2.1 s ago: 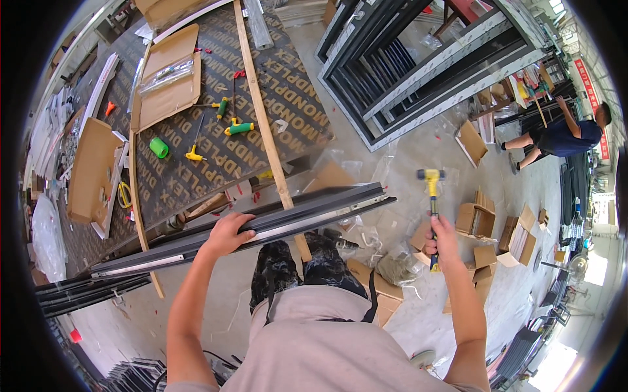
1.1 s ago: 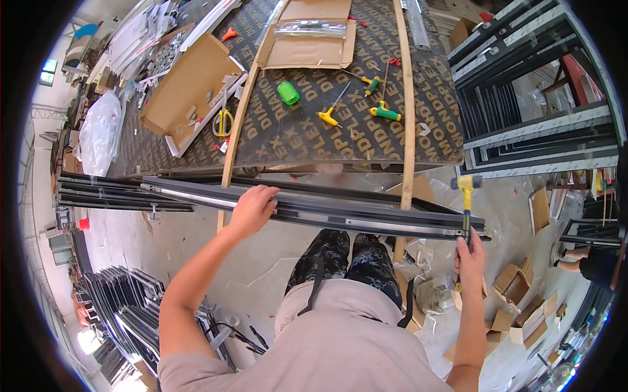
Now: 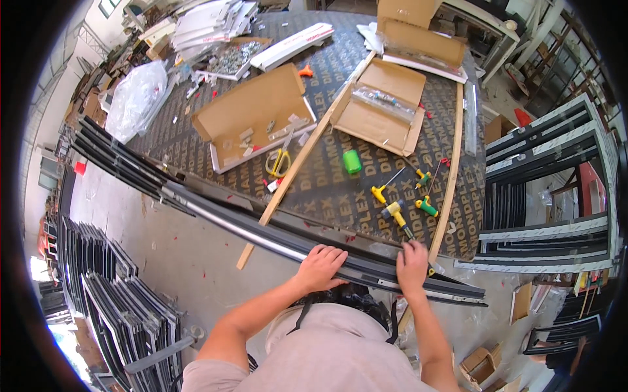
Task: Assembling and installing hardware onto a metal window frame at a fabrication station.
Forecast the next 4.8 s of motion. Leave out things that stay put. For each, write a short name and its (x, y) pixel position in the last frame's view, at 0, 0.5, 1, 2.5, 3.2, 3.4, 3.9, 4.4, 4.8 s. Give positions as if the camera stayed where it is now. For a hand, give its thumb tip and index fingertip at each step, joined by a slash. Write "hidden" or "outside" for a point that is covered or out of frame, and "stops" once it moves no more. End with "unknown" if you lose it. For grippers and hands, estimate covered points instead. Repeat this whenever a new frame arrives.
dark gray metal window frame: (309, 251) (293, 243) (330, 254) stops
silver window lock gearbox bar: (383, 106) (383, 106) (379, 114) (376, 227) (340, 229) (345, 235) (363, 244) (351, 261) (321, 241)
clear plastic sleeve: (383, 106) (383, 106) (378, 113) (300, 96) (321, 91) stops
left hand: (345, 281)/(346, 254) (342, 245)/(343, 240) (320, 173)/(323, 174) (332, 184)/(339, 144) (337, 227)/(346, 238) (348, 240)/(353, 243) (371, 270)/(370, 251) (328, 253)/(341, 246) (304, 235)/(313, 227)
right hand: (401, 255)/(405, 245) (400, 200)/(402, 192) (392, 140)/(400, 135) (381, 266)/(382, 261) (353, 270)/(365, 250) (355, 275)/(368, 258) (361, 282)/(376, 269) (378, 298)/(401, 281) (340, 280)/(349, 265)

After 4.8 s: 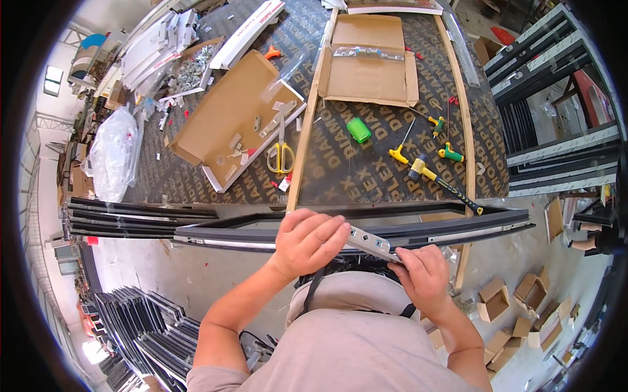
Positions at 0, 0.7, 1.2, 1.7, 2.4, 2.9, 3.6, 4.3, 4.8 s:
silver window lock gearbox bar: (363, 240) (386, 246) (412, 258) (411, 259) (411, 259) (407, 257) (401, 256) (400, 262) (400, 265)
left hand: (339, 235)/(348, 225) (348, 256)/(339, 245) (375, 268)/(376, 259) (375, 271)/(374, 260) (375, 272)/(379, 257) (371, 265)/(372, 256) (360, 264)/(360, 252) (363, 272)/(361, 254) (359, 277)/(353, 262)
right hand: (392, 266)/(399, 251) (425, 256)/(427, 240) (446, 265)/(443, 244) (449, 262)/(447, 247) (447, 262)/(444, 247) (447, 262)/(443, 249) (445, 257)/(439, 243) (446, 268)/(439, 252) (449, 270)/(443, 254)

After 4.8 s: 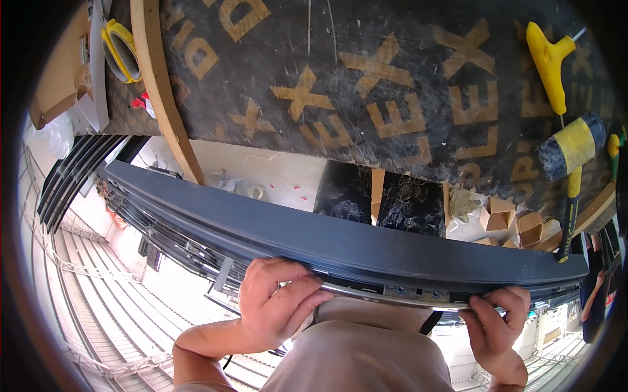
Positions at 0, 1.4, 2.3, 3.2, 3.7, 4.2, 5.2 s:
silver window lock gearbox bar: (402, 297) (405, 303) (400, 288) (400, 283) (398, 297) (397, 295) (402, 288)
left hand: (325, 297)/(315, 284) (323, 307)/(338, 291) (319, 298)/(321, 282) (322, 285)/(314, 265) (315, 292)/(308, 277) (308, 297)/(317, 281) (313, 289)/(334, 274)
right hand: (465, 317)/(474, 304) (476, 317)/(488, 307) (484, 305)/(492, 297) (486, 299)/(493, 290) (483, 312)/(488, 304) (479, 308)/(484, 299) (475, 299)/(486, 293)

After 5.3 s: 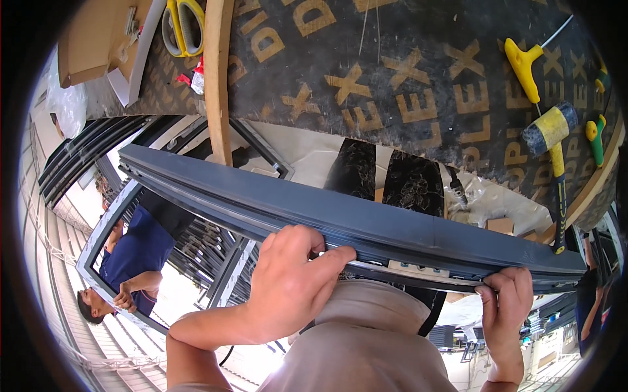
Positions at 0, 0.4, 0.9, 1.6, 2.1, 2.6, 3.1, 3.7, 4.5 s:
silver window lock gearbox bar: (412, 273) (407, 276) (408, 281) (414, 268) (422, 256) (436, 236) (428, 236) (444, 223) (419, 241)
left hand: (330, 270)/(350, 256) (326, 269)/(325, 256) (327, 275)/(324, 260) (343, 265)/(338, 246) (354, 242)/(344, 229) (362, 230)/(351, 223) (359, 220)/(345, 216) (370, 210)/(359, 203) (341, 223)/(340, 222)
right hand: (479, 291)/(489, 282) (481, 294)/(490, 286) (483, 300)/(493, 292) (486, 284)/(493, 275) (493, 269)/(500, 259) (504, 244)/(512, 244) (492, 248)/(502, 246) (501, 230)/(511, 231) (486, 254)/(498, 253)

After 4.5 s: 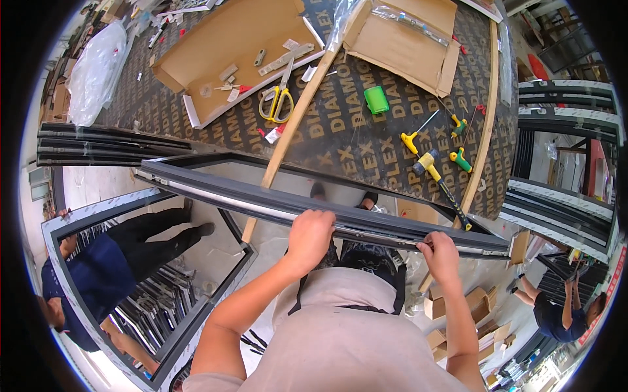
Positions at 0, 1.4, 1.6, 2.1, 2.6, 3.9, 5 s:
silver window lock gearbox bar: (375, 238) (370, 242) (372, 241) (375, 232) (384, 225) (370, 237) (373, 250)
left hand: (331, 227)/(330, 227) (325, 233)/(322, 231) (327, 232)/(324, 229) (334, 221)/(325, 221) (339, 215)/(338, 215) (317, 235)/(319, 227) (312, 246)/(313, 240)
right hand: (419, 246)/(427, 244) (411, 253)/(420, 252) (411, 248)/(418, 245) (417, 236)/(419, 235) (427, 228)/(433, 227) (424, 244)/(426, 242) (424, 262)/(428, 257)

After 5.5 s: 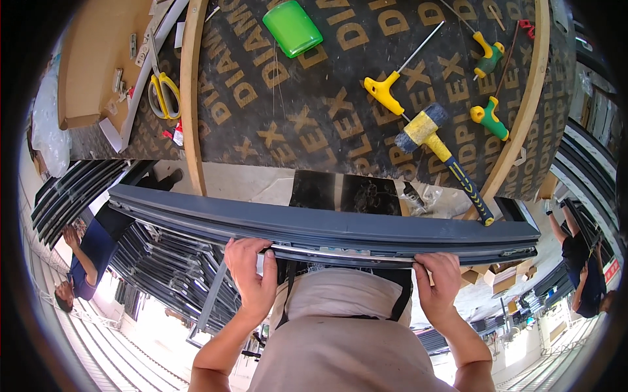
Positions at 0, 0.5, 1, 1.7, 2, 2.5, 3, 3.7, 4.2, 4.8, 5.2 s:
silver window lock gearbox bar: (343, 256) (344, 252) (346, 241) (353, 262) (355, 262) (355, 266) (356, 259) (354, 263) (365, 228) (397, 196) (403, 183)
left hand: (269, 255)/(268, 245) (272, 242)/(271, 238) (280, 228)/(277, 225) (297, 269)/(288, 260) (298, 270)/(291, 264) (298, 273)/(292, 273) (296, 265)/(293, 264) (298, 260)/(294, 253) (259, 235)/(257, 219) (170, 196)/(162, 192) (170, 201)/(164, 195)
right hand: (418, 265)/(419, 260) (422, 254)/(424, 250) (419, 248)/(422, 240) (409, 272)/(413, 262) (412, 267)/(413, 261) (419, 264)/(418, 264) (417, 260)/(417, 258) (406, 279)/(414, 261) (406, 257)/(412, 254) (419, 232)/(429, 226) (416, 221)/(428, 213)

